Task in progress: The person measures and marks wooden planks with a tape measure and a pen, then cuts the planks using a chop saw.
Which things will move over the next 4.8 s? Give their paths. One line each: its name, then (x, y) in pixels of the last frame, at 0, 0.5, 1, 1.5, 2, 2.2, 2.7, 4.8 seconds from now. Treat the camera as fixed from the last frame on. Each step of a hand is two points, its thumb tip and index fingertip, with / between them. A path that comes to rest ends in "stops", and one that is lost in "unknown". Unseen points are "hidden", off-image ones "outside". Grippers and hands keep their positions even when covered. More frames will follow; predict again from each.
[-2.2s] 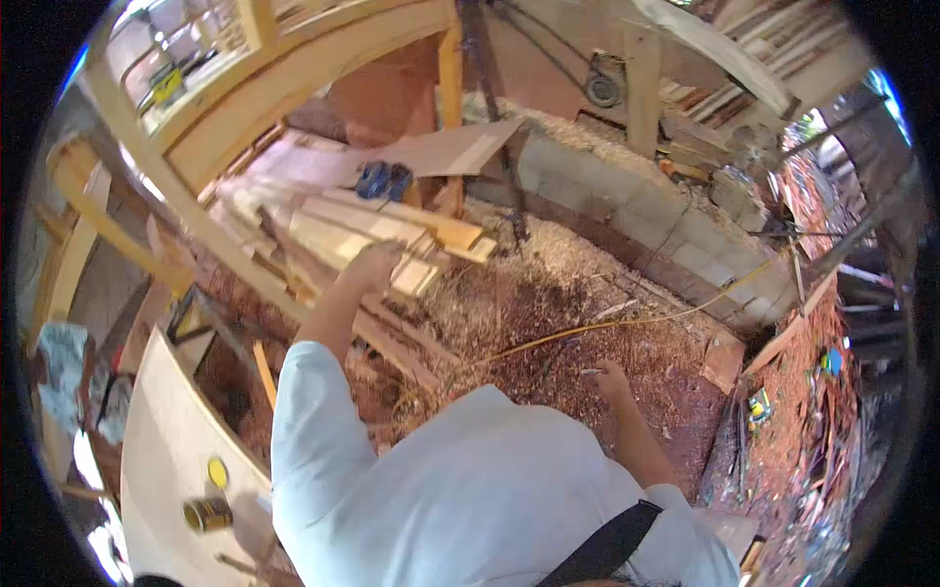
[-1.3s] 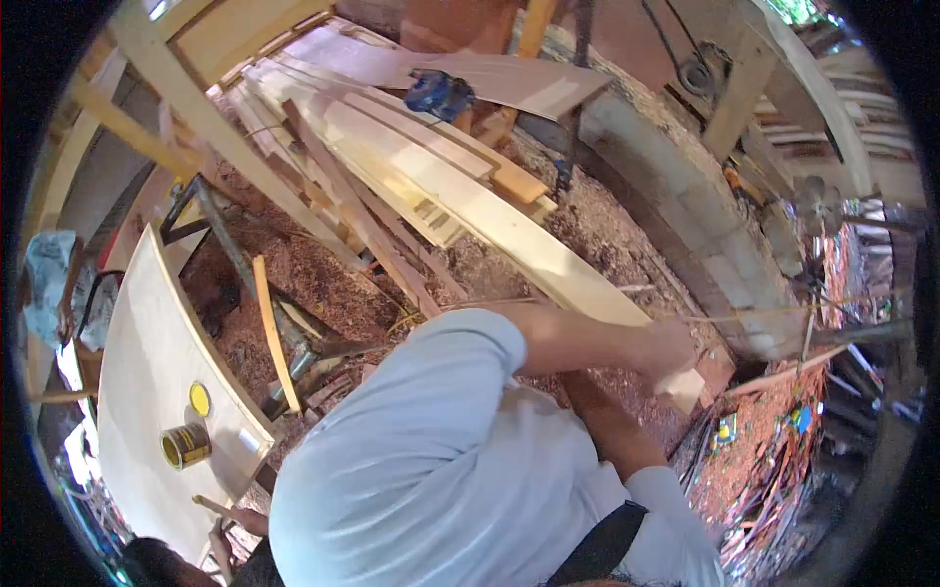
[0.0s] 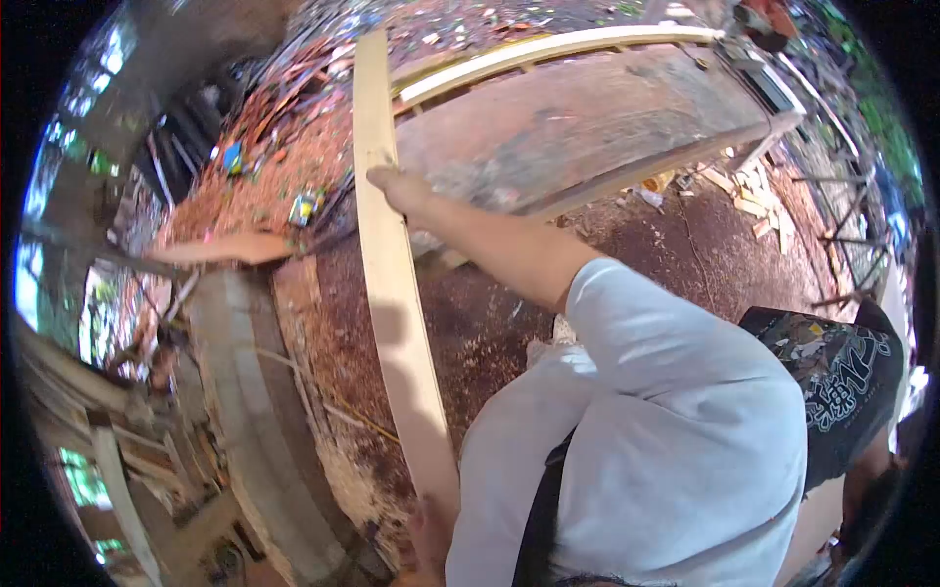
long pale wooden plank: (394, 301) (541, 166) (594, 141) (598, 145) (663, 107) (663, 112) (681, 95) hidden
long pale wooden plank: (394, 305) (560, 149) (601, 111) (601, 117) (670, 95) (668, 109) (690, 94) (729, 67)
white pen: (389, 161) (551, 95) (621, 114) (675, 136) (717, 156) (761, 160) hidden hidden
left hand: (431, 501)/(444, 509) (483, 335)/(476, 364) (512, 193)/(491, 223) (515, 163)/(497, 181) (633, 137)/(624, 116) (620, 145)/(611, 130) (650, 118)/(642, 102) unknown
right hand: (370, 171)/(372, 174) (547, 94)/(544, 111) (625, 108)/(622, 122) (647, 129)/(653, 138) (714, 149)/(715, 148) (757, 152)/(759, 159) (756, 113)/(754, 111) unknown

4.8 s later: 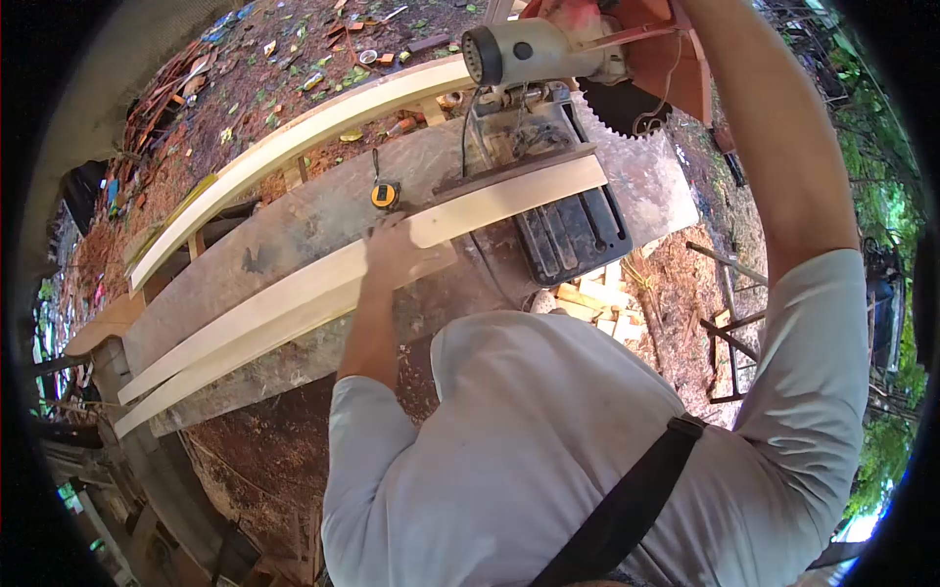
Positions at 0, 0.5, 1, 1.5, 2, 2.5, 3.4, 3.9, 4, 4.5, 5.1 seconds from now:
long pale wooden plank: hidden hidden (370, 250) (379, 245) (380, 246) (383, 246) (379, 248) (376, 250) (377, 252) (375, 259) (430, 315)
white pen: hidden hidden hidden (645, 74) (662, 73) (669, 94) (670, 137) (684, 94) (628, 61) hidden hidden
red and grey chop saw: hidden hidden (608, 75) (605, 116) (611, 121) (606, 128) (602, 136) (607, 110) (606, 89) (608, 53) (608, 53)

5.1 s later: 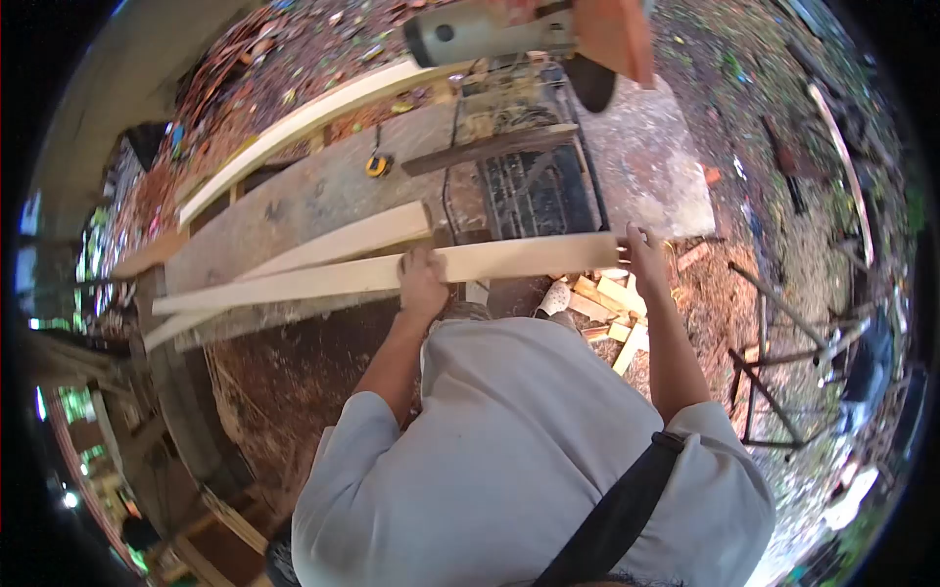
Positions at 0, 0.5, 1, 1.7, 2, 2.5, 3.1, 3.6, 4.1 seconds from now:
long pale wooden plank: (379, 274) (364, 297) (336, 316) (281, 192) (474, 224) (469, 326) (396, 272) (402, 249) (330, 254)
left hand: (441, 277)/(442, 258) (307, 312)/(299, 315) (213, 355)/(230, 335) (235, 330)/(248, 323) (359, 352)/(346, 357) (431, 391)/(405, 371) (313, 312)/(309, 294) (325, 281)/(317, 257) (395, 171)/(386, 164)
right hand: (630, 226)/(628, 229) (729, 298)/(730, 298) (736, 369)/(730, 367) (801, 307)/(794, 305) (892, 328)/(877, 288) (732, 317)/(719, 302) (631, 252)/(623, 250) (460, 270)/(471, 267) (456, 279)/(467, 284)

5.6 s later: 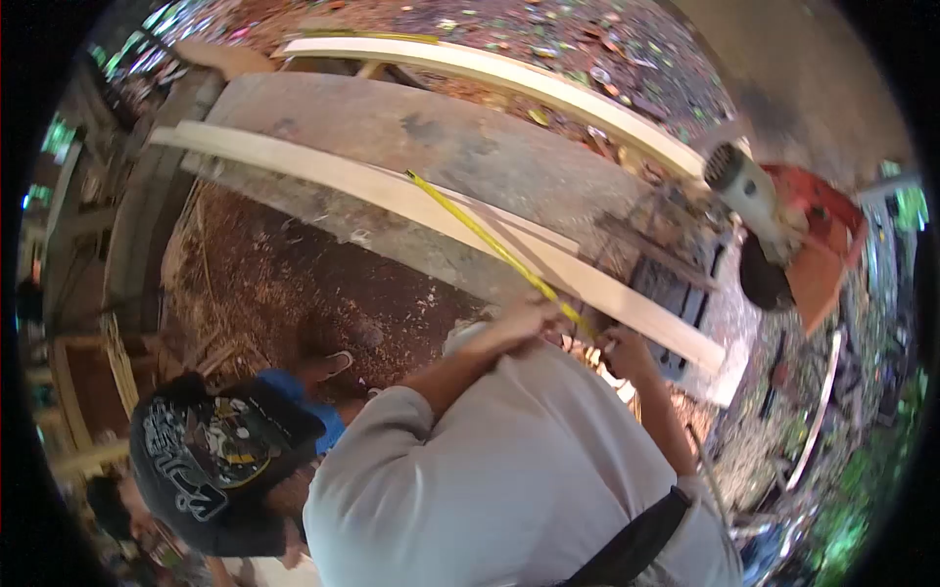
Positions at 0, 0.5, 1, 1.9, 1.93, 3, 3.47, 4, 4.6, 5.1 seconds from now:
yellow and black tape measure: (599, 338) (676, 422) (521, 293) (397, 206) (400, 207) (716, 393) (729, 373) stops
white pen: hidden hidden hidden hidden hidden hidden (718, 358) (717, 356) (701, 356) (685, 356)
left hand: (551, 295)/(554, 294) (264, 176)/(265, 176) (281, 172)/(283, 170) (361, 327)/(363, 332) (360, 323)/(362, 328) (569, 346)/(559, 341) (663, 359)/(645, 354) (656, 364)/(641, 357) (631, 336)/(613, 332) (618, 345)/(602, 342)
right hand: (606, 351)/(600, 347) (650, 411)/(655, 411) (504, 286)/(515, 289) (375, 196)/(387, 199) (379, 198)/(390, 200) (708, 394)/(709, 387) (715, 368)/(715, 362) (714, 365)/(715, 362) (755, 378)/(740, 383) (662, 342)/(660, 335)

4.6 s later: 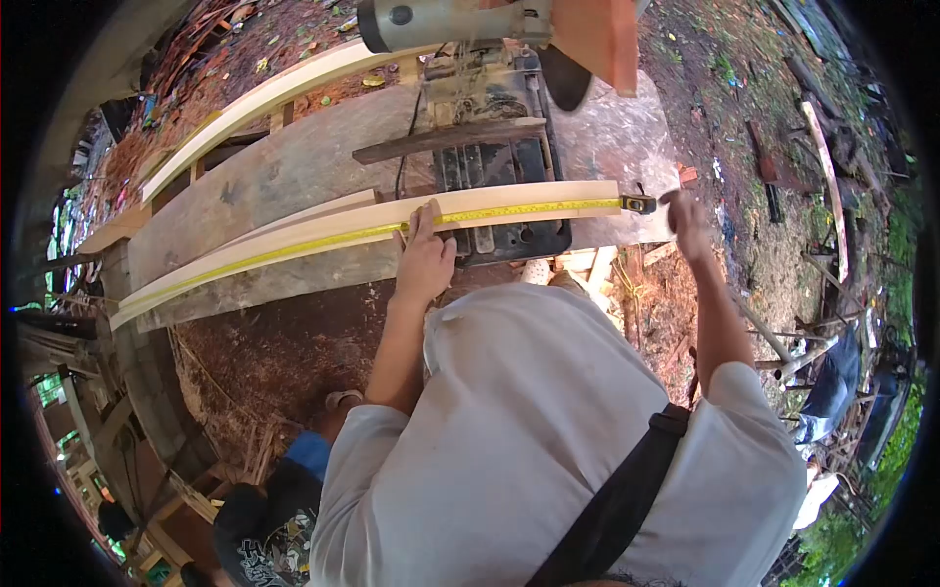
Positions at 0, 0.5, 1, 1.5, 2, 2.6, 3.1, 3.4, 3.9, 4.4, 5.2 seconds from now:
yellow and black tape measure: (639, 204) (639, 204) (639, 204) (639, 204) (639, 204) (639, 204) (639, 204) (639, 204) (639, 204) (628, 200) (543, 274)
white pen: (570, 207) (523, 226) (505, 193) (505, 183) (505, 182) (505, 181) (505, 182) (506, 183) (593, 255) (629, 197) (556, 265)
left hand: (453, 242)/(442, 247) (444, 259)/(433, 265) (440, 259)/(429, 265) (439, 259)/(423, 264) (441, 258)/(423, 267) (441, 257)/(423, 268) (440, 257)/(424, 266) (440, 256)/(423, 268) (439, 251)/(435, 231) (423, 231)/(411, 222) (220, 277)/(224, 269)
right hand: (671, 192)/(659, 209) (479, 229)/(477, 222) (475, 208)/(476, 206) (472, 203)/(475, 204) unknown

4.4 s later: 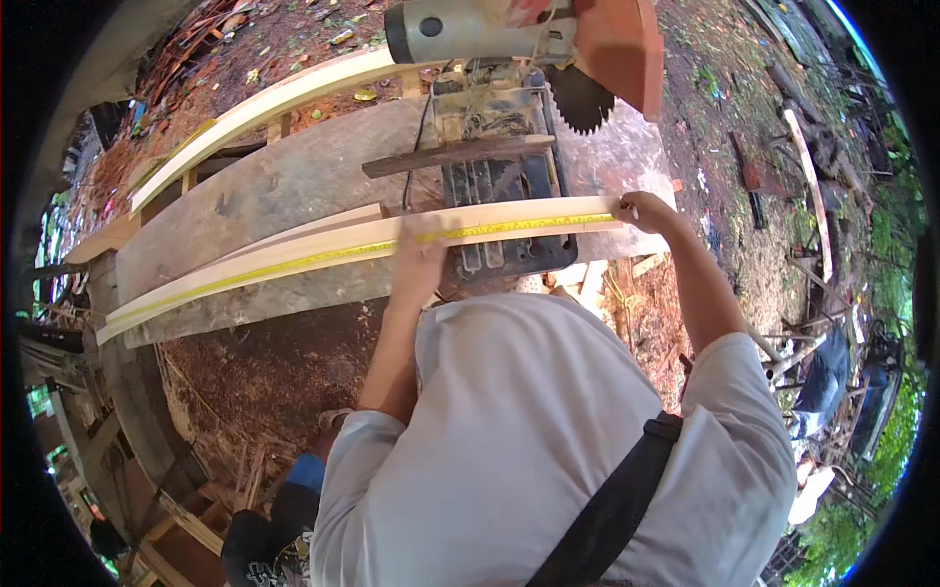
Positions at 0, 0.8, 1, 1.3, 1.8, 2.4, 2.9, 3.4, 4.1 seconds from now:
long pale wooden plank: (355, 242) (355, 242) (355, 242) (355, 242) (355, 242) (354, 252) (369, 234) (371, 210) (367, 217)
yellow and black tape measure: (629, 214) (552, 287) (543, 286) (538, 286) (427, 257) (304, 177) stops
white pen: (630, 211) (565, 278) (549, 277) (539, 274) (443, 260) hidden hidden hidden hidden
left hand: (436, 245)/(421, 237) (219, 292)/(225, 283) (220, 284)/(226, 275) (309, 260)/(325, 250) (404, 243)/(438, 247) (316, 186)/(299, 181) (284, 264)/(277, 234) (286, 224)/(287, 213) (281, 227)/(286, 215)
right hand: (618, 218)/(623, 211) (546, 290)/(546, 291) (533, 295)/(534, 291) (523, 292)/(527, 291) (417, 271)/(433, 243) (596, 227)/(607, 240) (625, 197)/(621, 200) (640, 174)/(635, 177) (641, 171)/(636, 175)

